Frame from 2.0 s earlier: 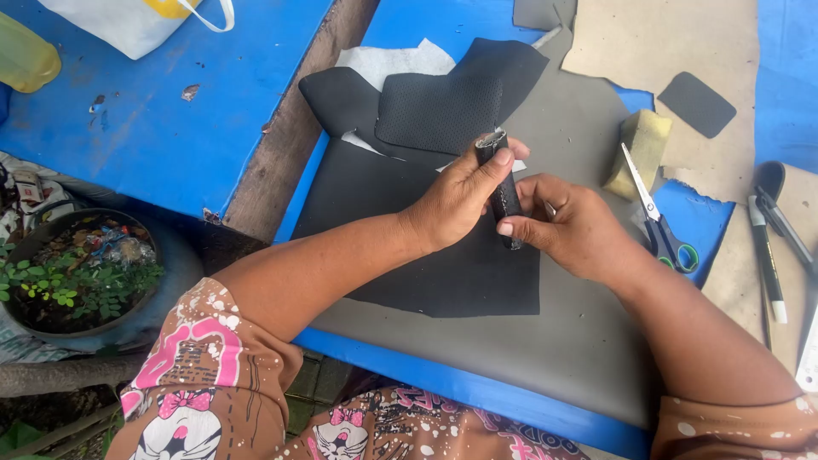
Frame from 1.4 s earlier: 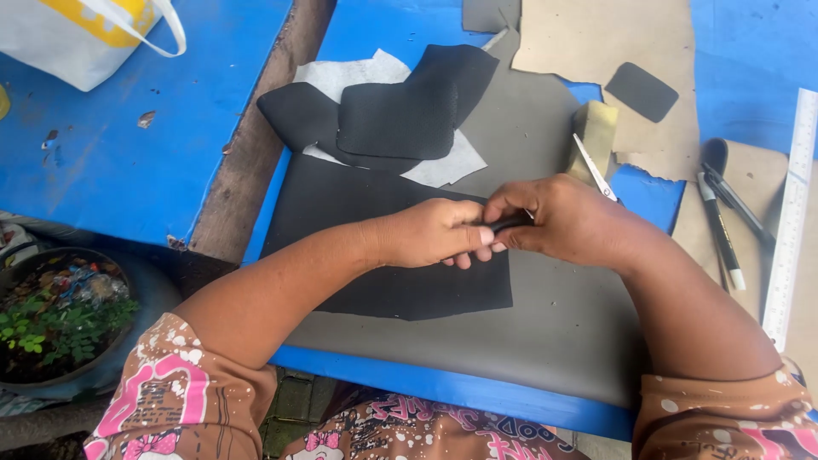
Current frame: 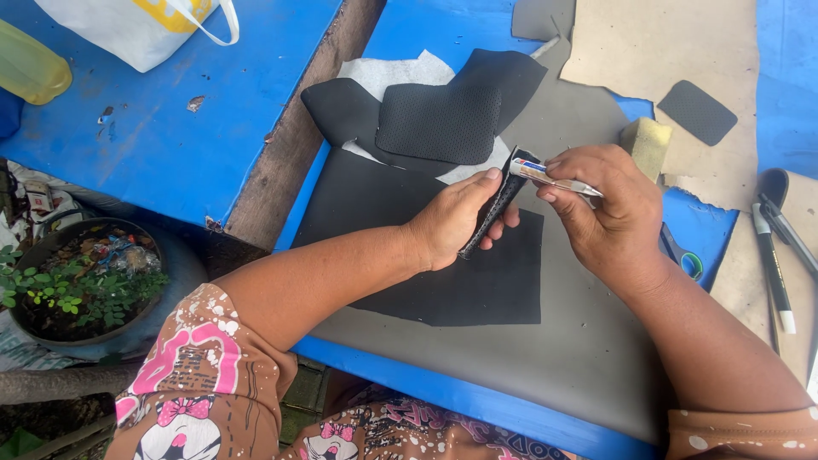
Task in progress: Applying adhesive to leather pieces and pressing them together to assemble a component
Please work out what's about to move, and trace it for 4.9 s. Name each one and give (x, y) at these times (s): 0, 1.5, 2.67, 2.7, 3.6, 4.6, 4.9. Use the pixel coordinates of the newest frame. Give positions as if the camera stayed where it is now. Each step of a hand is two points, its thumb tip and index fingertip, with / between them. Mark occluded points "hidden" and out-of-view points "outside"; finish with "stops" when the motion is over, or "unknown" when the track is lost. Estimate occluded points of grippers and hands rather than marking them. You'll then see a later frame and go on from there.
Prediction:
black perforated leather piece with grey backing: (498, 204) (512, 188) (512, 147) (508, 144) (472, 250) (491, 223) (487, 225)
small white glue tube: (556, 179) (565, 179) (597, 166) (605, 165) (499, 290) (549, 218) (537, 241)
left hand: (495, 167)/(509, 195) (491, 168)/(507, 163) (442, 110)/(457, 106) (439, 113)/(457, 113) (489, 188)/(486, 186) (456, 272)/(460, 261) (439, 257)/(461, 262)
right hand: (544, 187)/(555, 173) (532, 199)/(563, 148) (570, 168)/(565, 178) (588, 151)/(572, 157) (518, 279)/(512, 276) (516, 216)/(498, 212) (503, 251)/(509, 246)

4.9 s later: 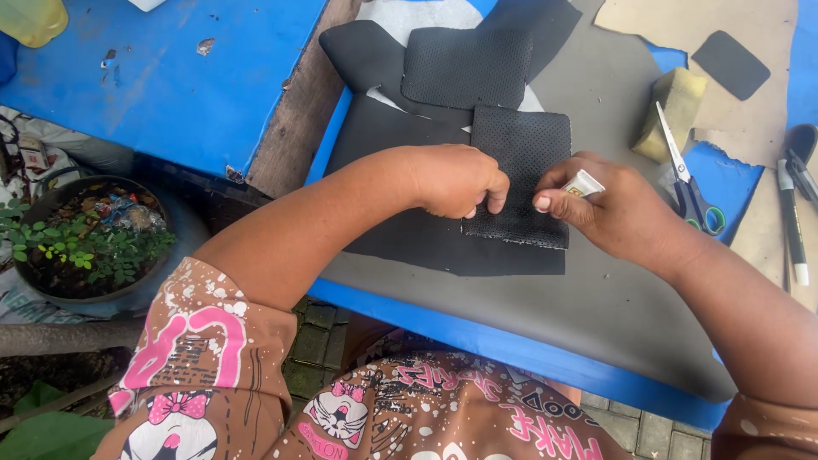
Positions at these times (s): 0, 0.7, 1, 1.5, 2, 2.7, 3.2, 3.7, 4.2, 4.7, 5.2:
black perforated leather piece with grey backing: (519, 175) (525, 163) (520, 163) (522, 166) (523, 167) (519, 156) (517, 159) (518, 163) stops
small white glue tube: (575, 189) (507, 222) (548, 213) (561, 207) (593, 199) (576, 212) (566, 205) (570, 207) (570, 206) (619, 181) (588, 185)
left hand: (469, 208)/(491, 213) (470, 212)/(490, 213) (467, 224)/(491, 200) (490, 220)/(511, 214) (511, 243)/(514, 210) (502, 207)/(503, 208) (499, 196)/(499, 191) (519, 228)/(506, 228) (505, 251)/(525, 205) (530, 282)/(535, 208) (521, 288)/(529, 216)
right hand: (541, 199)/(544, 195) (484, 237)/(489, 214) (522, 235)/(525, 220) (533, 228)/(535, 211) (580, 221)/(562, 212) (561, 226)/(557, 216) (557, 219)/(540, 208) (559, 219)/(544, 200) (563, 220)/(550, 201) (606, 166)/(582, 170) (569, 192)/(574, 174)

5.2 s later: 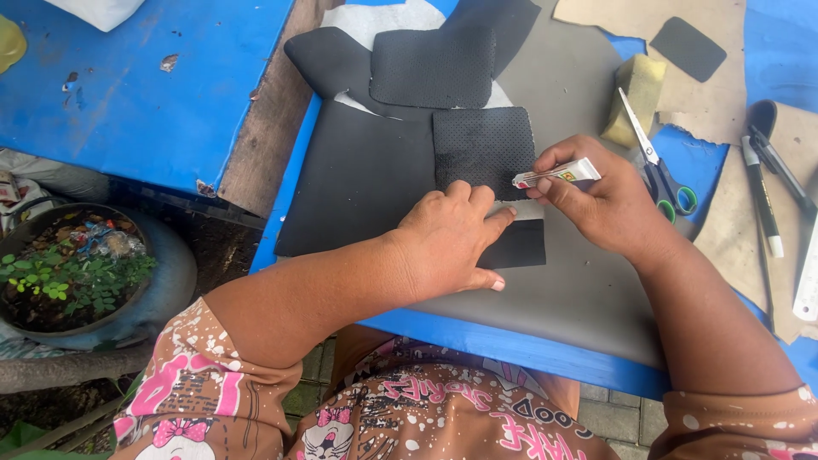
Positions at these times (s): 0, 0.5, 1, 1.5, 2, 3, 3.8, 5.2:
small white glue tube: (557, 175) (583, 175) (545, 204) (547, 175) (574, 159) (522, 144) (587, 140) (565, 156)
left hand: (501, 282)/(504, 210) (505, 272)/(507, 208) (463, 216)/(468, 197) (458, 182)/(458, 182) (498, 225)/(505, 190) (517, 274)/(509, 202) (498, 246)/(501, 206) (520, 278)/(505, 192)
right hand: (540, 182)/(543, 165) (567, 184)/(560, 179) (524, 215)/(520, 201) (526, 187)/(527, 178) (556, 183)/(552, 174) (504, 157)/(505, 144) (570, 155)/(556, 147) (545, 169)/(547, 171)

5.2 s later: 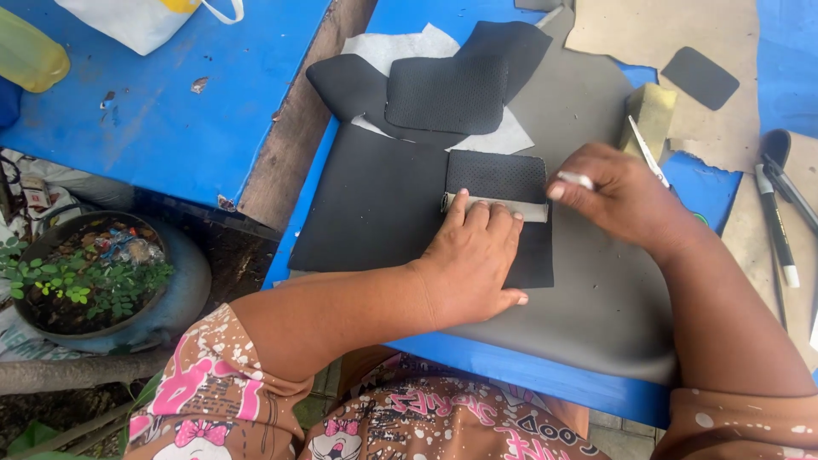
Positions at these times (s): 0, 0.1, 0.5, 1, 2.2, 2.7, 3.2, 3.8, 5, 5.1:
black perforated leather piece with grey backing: (496, 185) (497, 184) (483, 189) (496, 187) (505, 192) (499, 196) (483, 196) (518, 198) stops
small white glue tube: (574, 180) (585, 165) (495, 180) (544, 183) (549, 198) (604, 166) (496, 178) (591, 168) (580, 167) (575, 176)
left hand: (527, 299)/(514, 214) (527, 299)/(518, 210) (520, 299)/(512, 221) (519, 300)/(512, 221) (487, 186)/(487, 188) (525, 288)/(520, 211) (528, 292)/(514, 228) (483, 225)/(489, 212) (505, 214)/(510, 206) (512, 217)/(513, 204)
right hand: (554, 193)/(556, 195) (563, 170)/(558, 164) (488, 189)/(484, 169) (539, 189)/(535, 181) (528, 211)/(524, 194) (624, 122)/(582, 140) (497, 185)/(488, 167) (573, 164)/(562, 180) (537, 195)/(541, 170) (532, 199)/(537, 175)

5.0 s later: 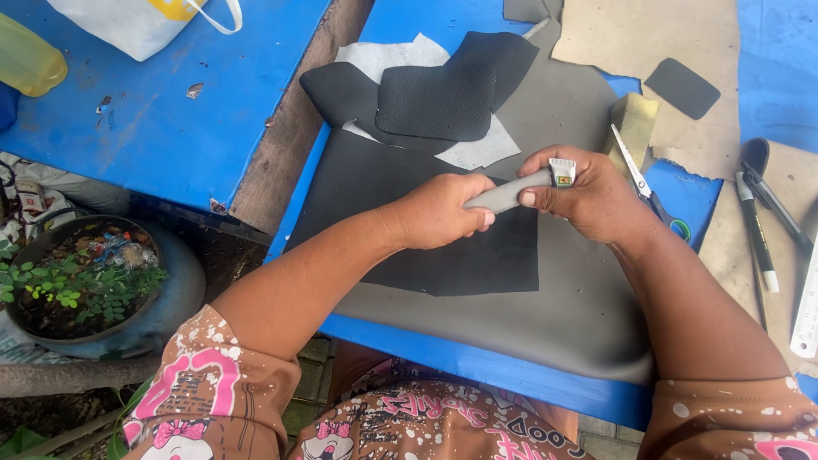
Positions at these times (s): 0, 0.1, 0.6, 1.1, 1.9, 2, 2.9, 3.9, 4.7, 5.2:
black perforated leather piece with grey backing: (506, 195) (506, 200) (519, 178) (517, 172) (471, 171) (470, 172) (470, 207) (483, 186) (483, 196) (480, 193)
small white glue tube: (561, 172) (556, 182) (592, 154) (581, 158) (536, 224) (528, 240) (499, 204) (464, 244) (557, 228) (514, 241)
left hand: (488, 218)/(494, 210) (495, 220)/(497, 208) (496, 195)/(497, 196) (499, 201)/(498, 180) (444, 115)/(455, 106) (448, 117)/(458, 102) (438, 222)/(464, 193) (440, 256)/(474, 200) (433, 254)/(475, 195) (463, 267)/(460, 248)
right hand: (520, 199)/(524, 175) (515, 204)/(519, 180) (548, 154)/(550, 154) (555, 148)/(552, 131) (507, 249)/(508, 238) (506, 271)/(509, 266) (490, 223)/(482, 202) (458, 255)/(452, 236) (554, 246)/(555, 250) (514, 276)/(510, 241)

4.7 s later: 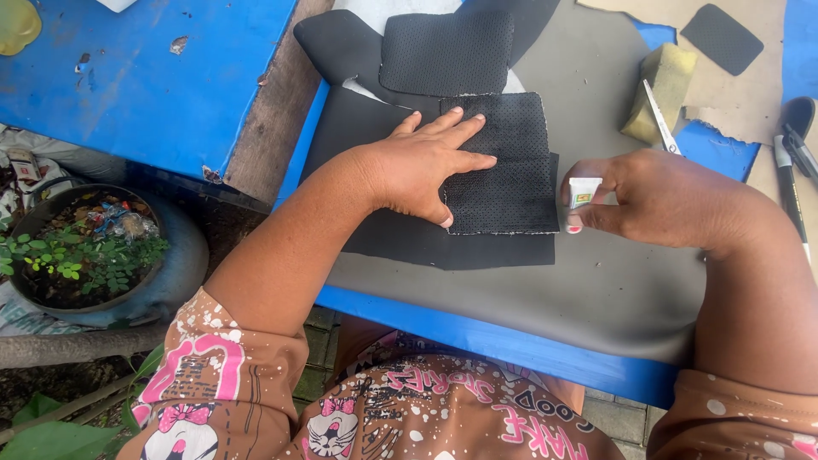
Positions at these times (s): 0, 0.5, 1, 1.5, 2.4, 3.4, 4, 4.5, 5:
black perforated leather piece with grey backing: (501, 164) (497, 160) (496, 154) (496, 153) (494, 152) (550, 183) stops
small white glue tube: (582, 199) (532, 213) (562, 180) (556, 183) (554, 182) (583, 246) (590, 204) (547, 214) (624, 227)
left hand: (445, 227)/(492, 162) (476, 240)/(474, 220) (468, 190)/(485, 183) (461, 200)/(468, 197) (461, 195)/(470, 194) (515, 243)/(506, 237) (516, 289)/(528, 232) (494, 280)/(497, 232) (498, 268)/(534, 233)
right hand: (577, 219)/(578, 223) (531, 250)/(527, 213) (544, 202)/(547, 181) (537, 202)/(544, 184) (537, 197)/(541, 187) (580, 258)/(590, 244) (568, 204)/(563, 202) (526, 224)/(530, 202) (597, 243)/(592, 231)

